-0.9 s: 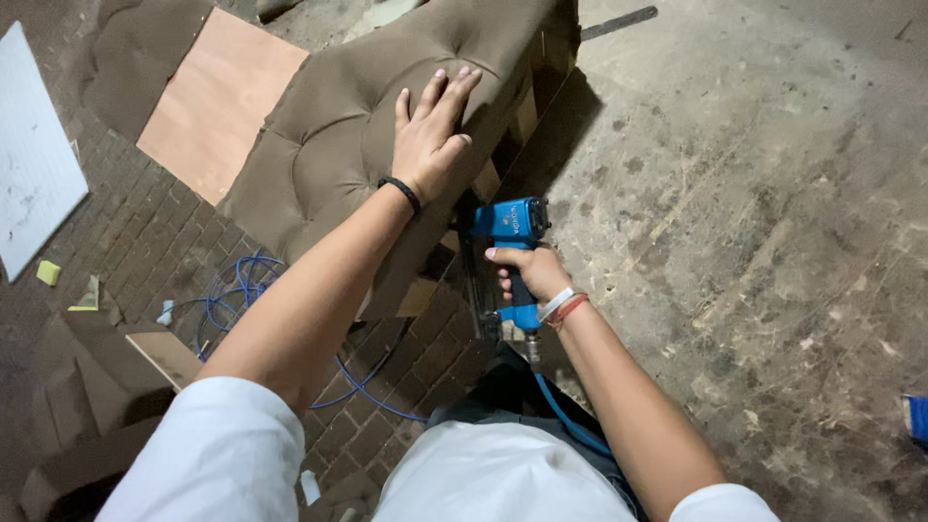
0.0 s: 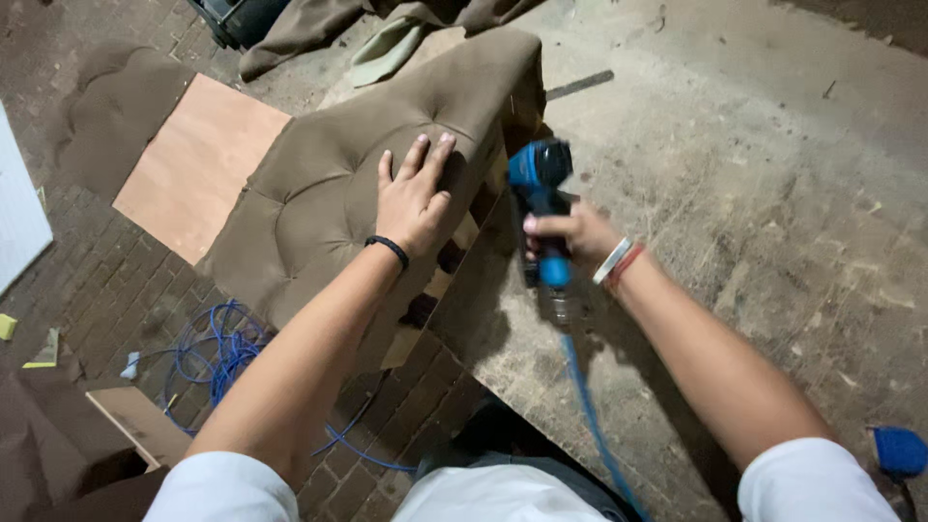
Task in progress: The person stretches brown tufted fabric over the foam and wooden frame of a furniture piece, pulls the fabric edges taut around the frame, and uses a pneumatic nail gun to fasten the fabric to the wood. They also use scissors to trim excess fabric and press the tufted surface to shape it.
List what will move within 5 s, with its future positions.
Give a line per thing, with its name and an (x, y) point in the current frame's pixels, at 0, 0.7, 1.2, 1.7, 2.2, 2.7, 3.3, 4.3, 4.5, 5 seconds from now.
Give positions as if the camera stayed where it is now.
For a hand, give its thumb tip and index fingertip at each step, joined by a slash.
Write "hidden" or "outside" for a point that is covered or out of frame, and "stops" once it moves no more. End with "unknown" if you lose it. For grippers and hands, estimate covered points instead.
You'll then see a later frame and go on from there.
blue pneumatic nail gun: (544, 210) (531, 194) (533, 201) (611, 226) (694, 298) stops
brown tufted upholstered wooden panel: (319, 181) (312, 175) (312, 173) (295, 167) (253, 176) (241, 182) (281, 180) (412, 231) (421, 238) (421, 238)
left hand: (447, 197)/(448, 141) (451, 200)/(457, 143) (451, 200)/(456, 140) (466, 183)/(459, 120) (440, 207)/(434, 164) (349, 259)/(314, 216) (312, 210)/(301, 186) (408, 308)/(371, 272) (474, 337)/(453, 311) (508, 302)/(492, 303)
right hand: (531, 219)/(532, 201) (542, 225)/(520, 185) (550, 235)/(529, 183) (590, 256)/(601, 207) (463, 248)/(459, 222) (403, 267)/(396, 215) (430, 266)/(483, 218) (596, 285)/(591, 277) (612, 297)/(645, 276) (513, 305)/(522, 276)

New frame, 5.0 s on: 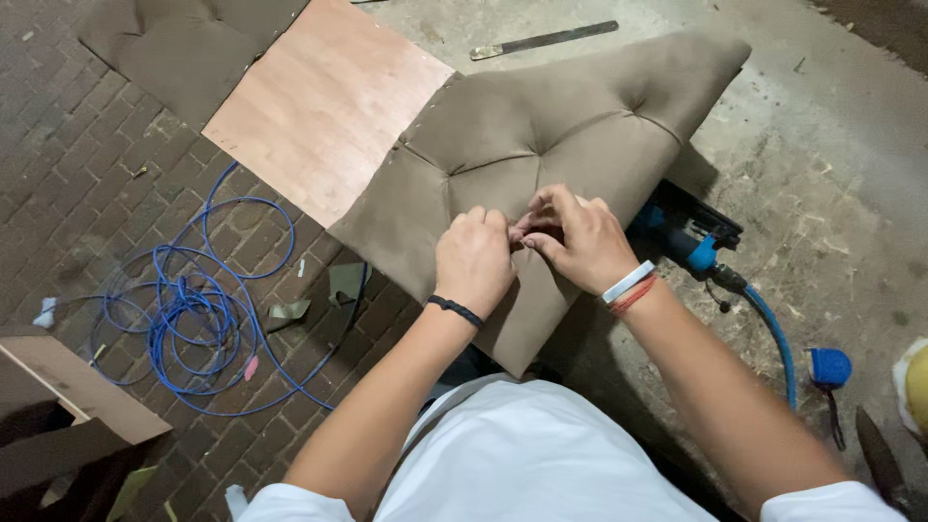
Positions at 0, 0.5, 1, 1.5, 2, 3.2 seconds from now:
left hand: (514, 237)/(499, 237) (509, 243)/(488, 245) (415, 198)/(422, 182) (442, 245)/(453, 245) (457, 264)/(471, 254) (497, 192)/(510, 176)
right hand: (526, 235)/(538, 207) (537, 238)/(527, 231) (526, 218)/(524, 202) (490, 286)/(508, 268) (459, 282)/(494, 264) (577, 176)/(578, 143)

